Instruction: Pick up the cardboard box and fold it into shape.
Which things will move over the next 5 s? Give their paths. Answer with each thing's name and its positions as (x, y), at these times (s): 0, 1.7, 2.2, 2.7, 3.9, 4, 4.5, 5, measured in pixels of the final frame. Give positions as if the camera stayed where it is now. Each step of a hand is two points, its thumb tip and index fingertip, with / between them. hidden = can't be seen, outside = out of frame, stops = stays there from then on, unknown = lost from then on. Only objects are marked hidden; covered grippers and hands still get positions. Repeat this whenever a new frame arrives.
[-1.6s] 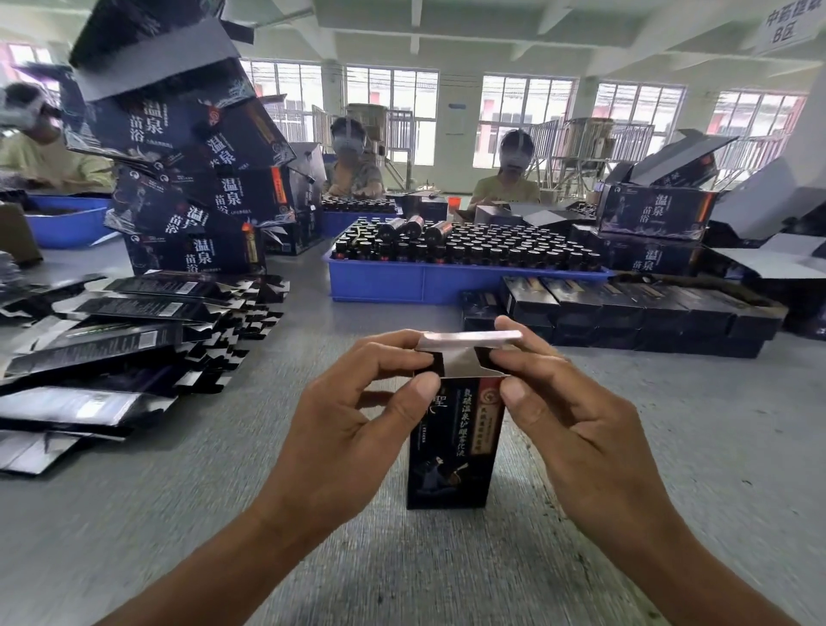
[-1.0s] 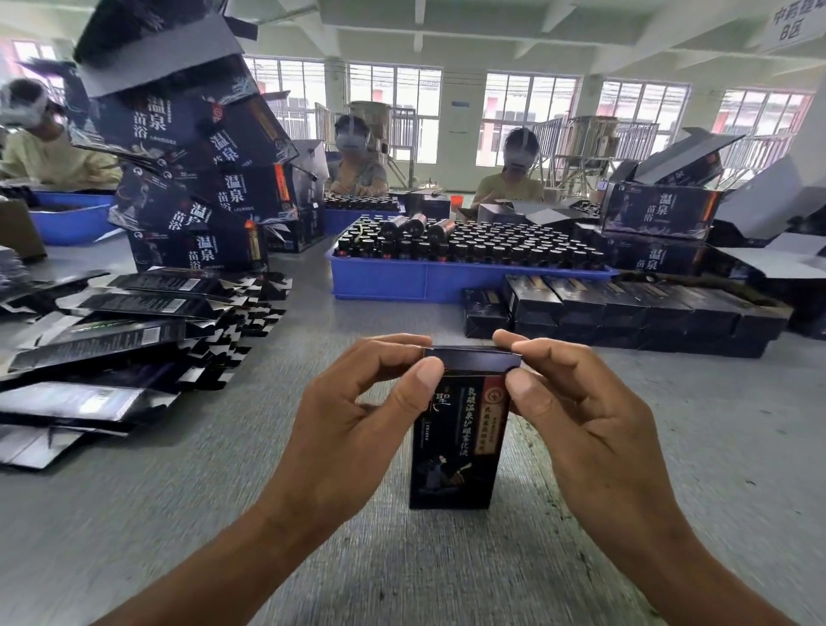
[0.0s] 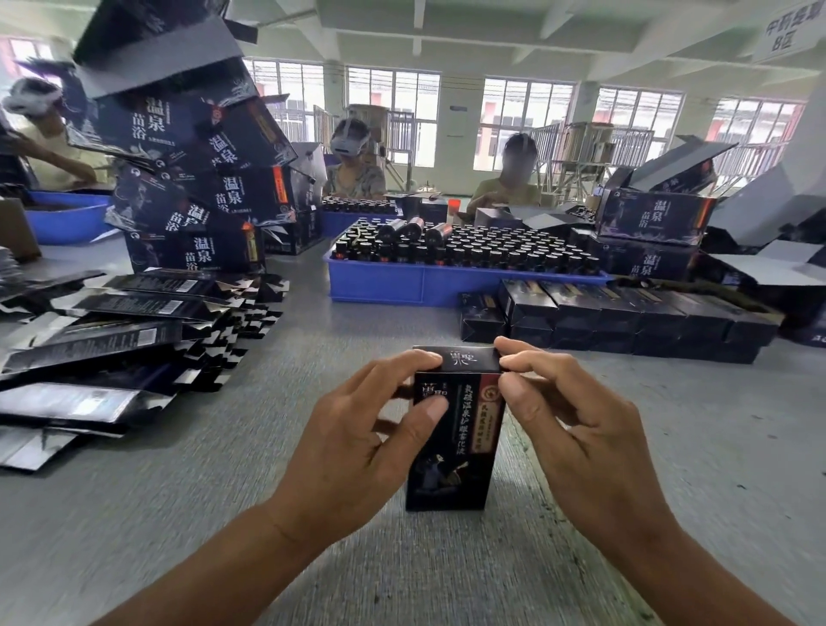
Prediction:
black printed cardboard box: (453, 432) (487, 295) stops
black printed cardboard box: (93, 343) (93, 343) (93, 343) hidden (252, 386) (310, 389) (420, 422) (390, 409)
left hand: (435, 398)/(441, 355) (408, 394)/(393, 362) unknown
right hand: (510, 383)/(495, 363) (471, 339)/(466, 284) unknown

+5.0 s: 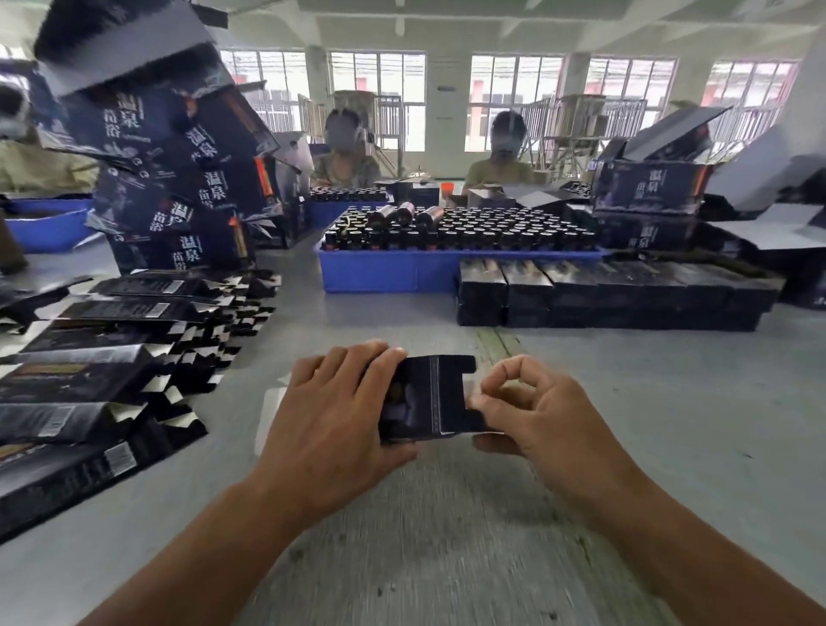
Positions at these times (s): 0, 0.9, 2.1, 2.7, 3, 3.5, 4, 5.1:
black printed cardboard box: (385, 400) (413, 392) (407, 393) (405, 393) (403, 386) (415, 394) (427, 400) (419, 377)
left hand: (419, 454)/(393, 356) (443, 439)/(459, 358) (423, 439)/(443, 368) (421, 428)/(446, 378) (415, 430)/(438, 380) (435, 437)/(435, 334) (448, 441)/(445, 342) (396, 361)/(367, 302)
right hand: (470, 397)/(480, 396) (480, 383)/(473, 336) (474, 388)/(453, 354) (453, 414)/(452, 362) (464, 416)/(453, 353) (460, 394)/(463, 368) (461, 401)/(465, 385) (445, 460)/(441, 398)

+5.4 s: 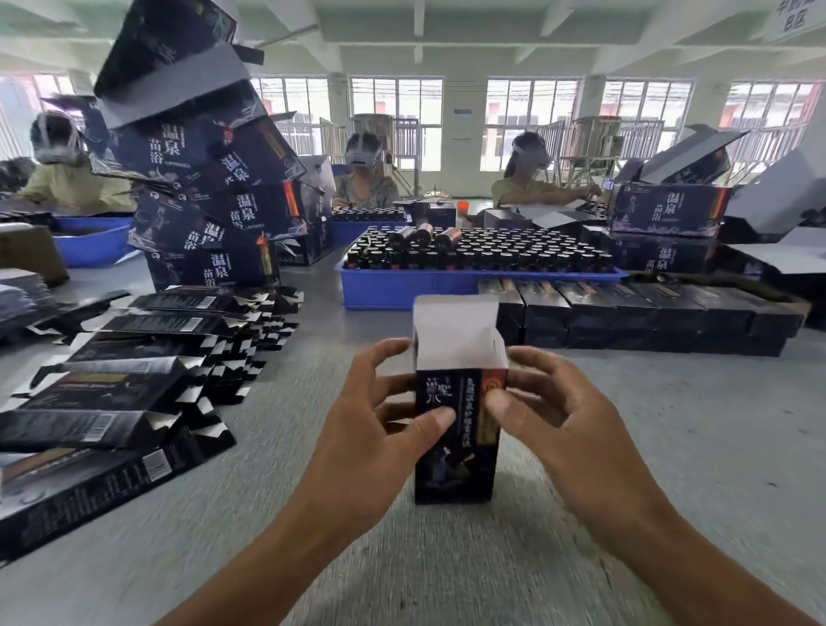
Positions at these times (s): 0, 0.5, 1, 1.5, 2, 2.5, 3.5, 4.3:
black printed cardboard box: (458, 428) (460, 433) (458, 440) (460, 444) (463, 446) (460, 443) (441, 337) (459, 318)
left hand: (447, 414)/(413, 343) (449, 422)/(438, 353) (429, 380)/(436, 361) (430, 379)/(431, 371) (433, 386)/(448, 357) (438, 401)/(441, 360) (393, 408)/(386, 387) (388, 428)/(382, 417)
right hand: (494, 398)/(505, 350) (502, 394)/(495, 334) (501, 393)/(494, 377) (519, 382)/(500, 350) (515, 390)/(492, 368) (505, 390)/(489, 360) (428, 376)/(432, 346) (464, 410)/(457, 396)

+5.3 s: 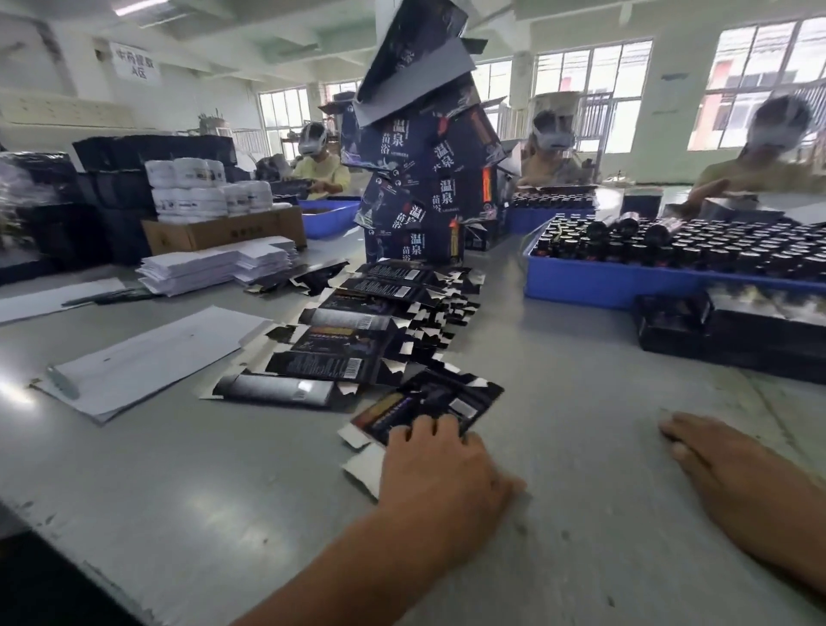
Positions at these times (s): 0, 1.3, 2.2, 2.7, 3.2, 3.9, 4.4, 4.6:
black printed cardboard box: (416, 413) (671, 377) outside (793, 387) (777, 394) (793, 394) (823, 400) outside
left hand: (525, 475)/(469, 444) (598, 446)/(616, 354) (719, 460)/(776, 375) (670, 451)/(717, 400) (654, 459)/(713, 384) (677, 447)/(715, 396) (681, 459)/(718, 376) (702, 465)/(702, 338)
right hand: (675, 437)/(663, 419) (713, 393)/(730, 391) (780, 406)/(794, 355) (760, 417)/(825, 334) (759, 420)/(726, 384) (728, 444)/(745, 371) (771, 418)/(760, 368) (754, 424)/(751, 371)

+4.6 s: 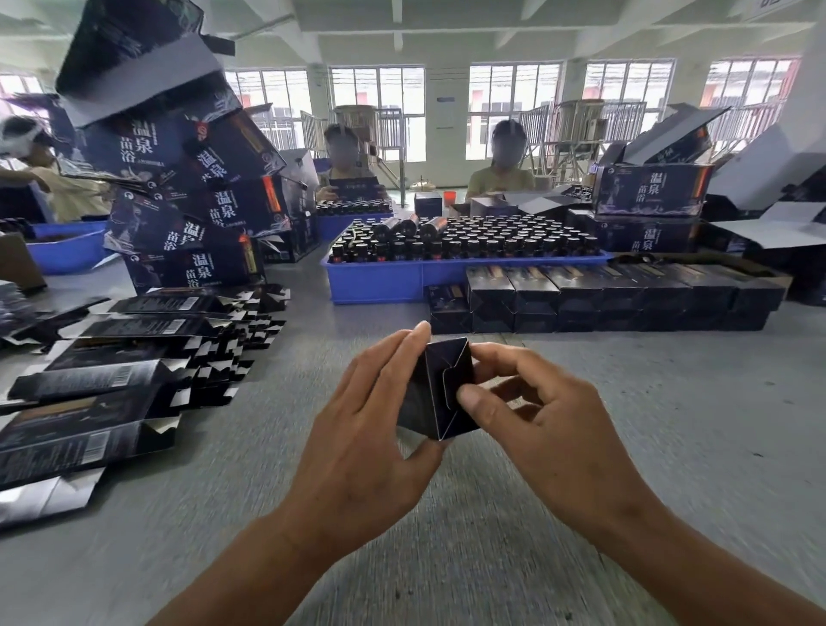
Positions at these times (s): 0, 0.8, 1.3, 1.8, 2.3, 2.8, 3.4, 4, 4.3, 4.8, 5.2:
black printed cardboard box: (435, 388) (443, 394) (441, 393) (431, 359) (462, 405) (452, 411) (448, 416) (448, 424) stops
left hand: (448, 435)/(424, 326) (480, 450)/(441, 342) (469, 437)/(438, 336) (403, 369)/(372, 309) (440, 405)/(429, 358) (423, 389)/(400, 326) (421, 371)/(429, 341) (413, 371)/(431, 354) (416, 372)/(431, 356) (412, 363)/(406, 346) (411, 371)/(432, 340)
right hand: (465, 392)/(459, 347) (468, 392)/(467, 370) (467, 398)/(463, 363) (464, 422)/(464, 377) (474, 390)/(481, 342) (474, 395)/(480, 340) (494, 369)/(474, 324) (499, 372)/(501, 335) (504, 351)/(483, 327) (494, 365)/(478, 341) (496, 369)/(480, 349)

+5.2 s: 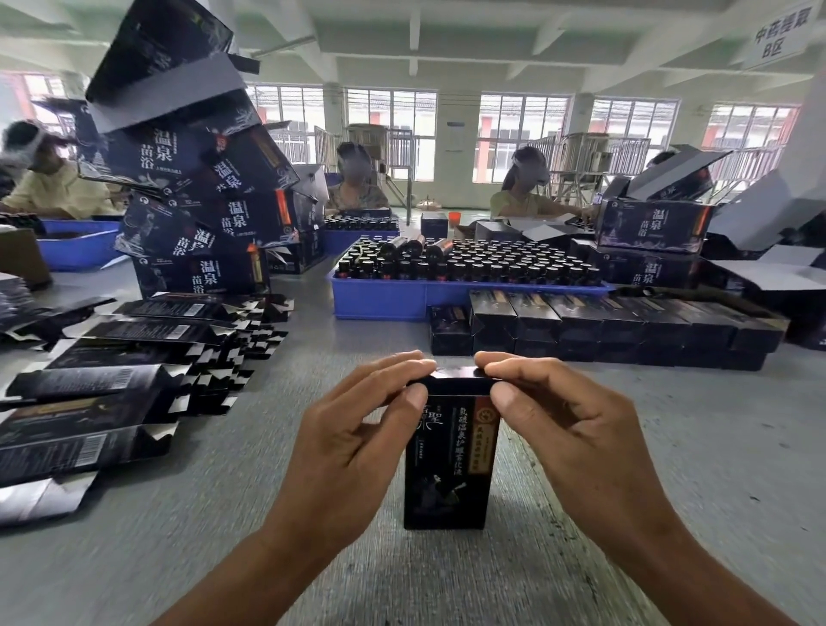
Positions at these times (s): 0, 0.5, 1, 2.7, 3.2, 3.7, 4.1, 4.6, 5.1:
black printed cardboard box: (71, 435) (71, 435) (71, 435) (71, 435) (71, 435) (228, 449) (364, 461) (388, 472) (384, 417)
left hand: (415, 394)/(437, 365) (416, 397)/(430, 367) (435, 433)/(430, 356) (385, 400)/(378, 389) unknown
right hand: (498, 397)/(484, 376) (495, 398)/(481, 386) (491, 397)/(476, 367) (393, 381)/(411, 339) unknown

